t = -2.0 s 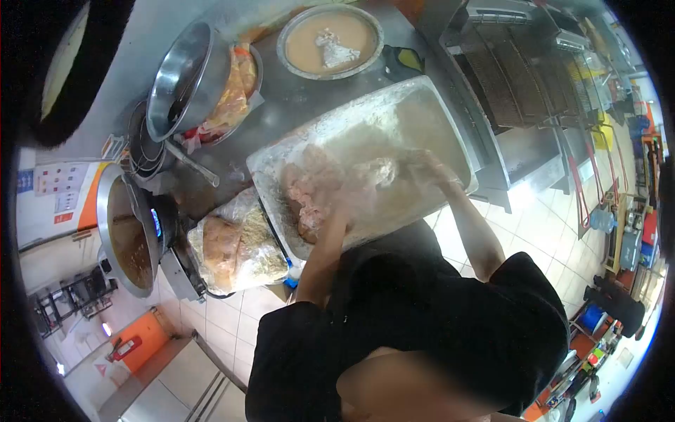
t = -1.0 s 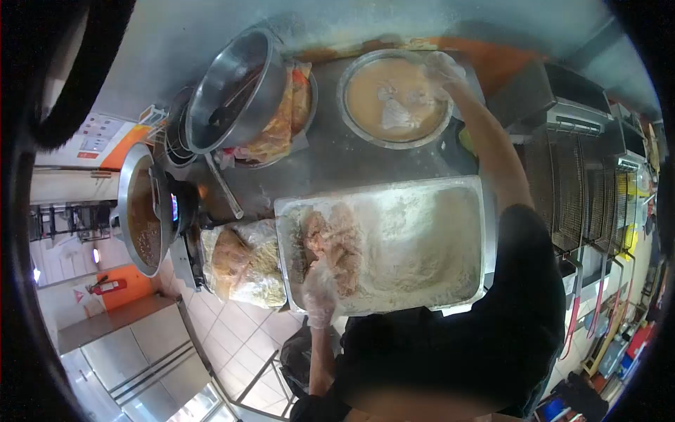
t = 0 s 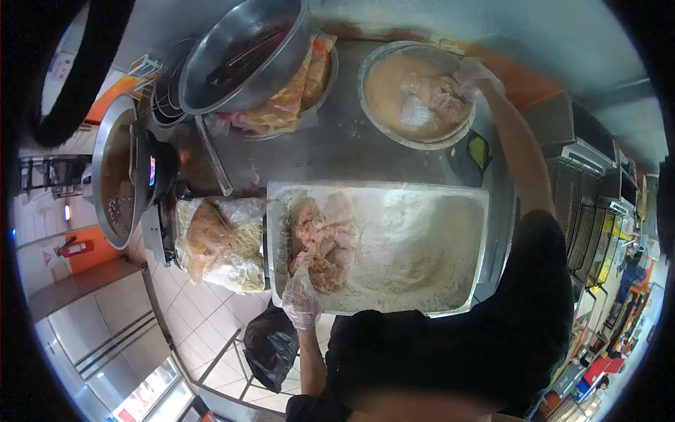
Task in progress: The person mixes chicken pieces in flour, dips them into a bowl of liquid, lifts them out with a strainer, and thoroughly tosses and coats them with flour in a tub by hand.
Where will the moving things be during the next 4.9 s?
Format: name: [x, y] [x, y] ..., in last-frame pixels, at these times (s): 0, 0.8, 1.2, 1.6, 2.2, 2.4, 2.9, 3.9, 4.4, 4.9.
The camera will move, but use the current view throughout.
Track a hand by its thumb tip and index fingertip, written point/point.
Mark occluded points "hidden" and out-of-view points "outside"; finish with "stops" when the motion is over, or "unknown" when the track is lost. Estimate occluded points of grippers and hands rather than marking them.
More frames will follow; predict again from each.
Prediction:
round metal mesh strainer: [418, 94] [427, 96] [460, 105] [430, 95] [434, 104] [430, 99] [474, 71] [346, 317] [342, 349] [442, 100]
batch of batter-dipped chicken pieces: [430, 102] [422, 102] [434, 98] [415, 87] [427, 86] [428, 81] [469, 38] [411, 237] [395, 235] [395, 235]
pile of pink chicken pieces: [322, 239] [322, 239] [322, 239] [322, 239] [322, 239] [322, 239] [322, 239] [322, 239] [320, 238] [339, 238]
left hand: [314, 288]/[300, 277] [309, 286]/[307, 276] [313, 285]/[308, 280] [312, 286]/[306, 283] [309, 289]/[305, 283] [313, 291]/[304, 283] [310, 287]/[303, 281] [297, 296]/[287, 284] [308, 256]/[299, 240] [341, 232]/[336, 217]
right hand: [458, 83]/[460, 75] [461, 125]/[467, 117] [460, 151]/[471, 140] [440, 121]/[432, 123] [434, 142]/[435, 140] [435, 133]/[440, 130] [482, 126]/[484, 120] [400, 258]/[413, 249] [413, 282]/[407, 261] [482, 91]/[493, 94]

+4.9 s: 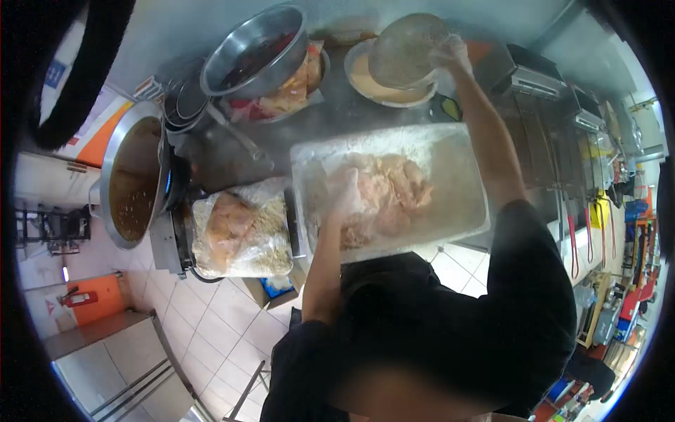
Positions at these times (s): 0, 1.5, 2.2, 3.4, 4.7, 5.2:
round metal mesh strainer: [410, 51] [396, 80] stops
batch of batter-dipped chicken pieces: [404, 188] [386, 196] [381, 195] [383, 193] [383, 189] [384, 199]
left hand: [359, 186]/[351, 175] [361, 173]/[349, 170] [344, 161]/[329, 160] [350, 221]/[346, 208] [339, 180]/[325, 176] [334, 195]/[333, 181]
right hand: [435, 46]/[443, 47] [386, 173]/[380, 165] [370, 154]/[364, 153] [434, 200]/[425, 189] [417, 160]/[408, 158] [405, 178]/[395, 170]

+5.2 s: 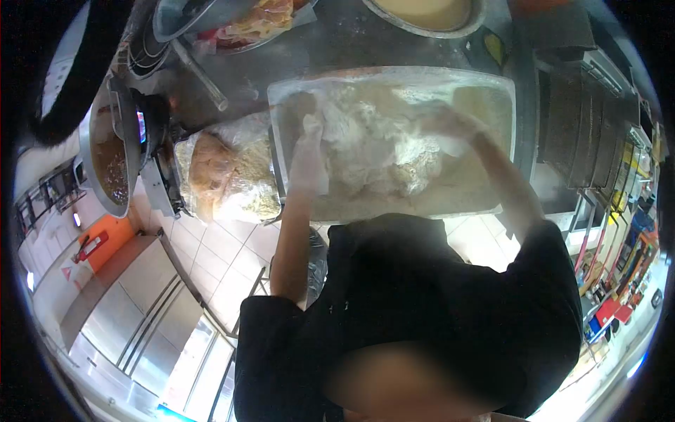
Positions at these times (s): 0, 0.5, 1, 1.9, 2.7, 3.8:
batch of batter-dipped chicken pieces: [390, 143] [394, 130] [399, 132] [398, 136] [399, 141] [401, 129]
left hand: [324, 143]/[325, 125] [379, 148]/[377, 132] [374, 170]/[374, 142] [350, 133]/[349, 119] [345, 109]/[336, 95] [339, 154]/[333, 134]
right hand: [419, 133]/[407, 117] [414, 142]/[410, 123] [436, 159]/[434, 144] [399, 97]/[395, 86] [382, 106]/[376, 95] [457, 158]/[455, 138]

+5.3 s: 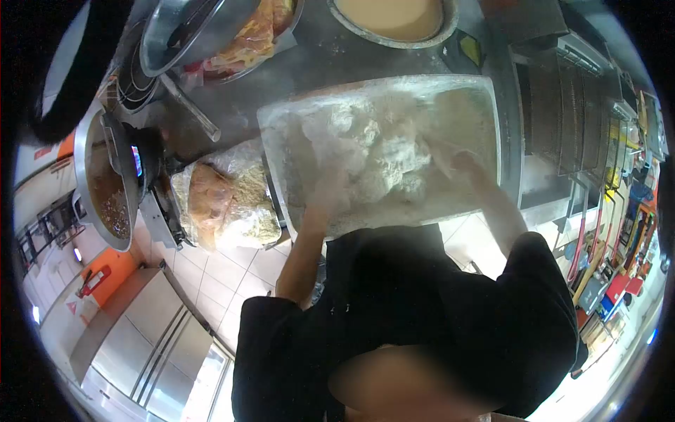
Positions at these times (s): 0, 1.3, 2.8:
left hand: [348, 173]/[340, 151] [336, 178]/[329, 157] [361, 166]/[335, 147]
right hand: [423, 149]/[422, 132] [419, 138]/[414, 126] [448, 168]/[439, 143]

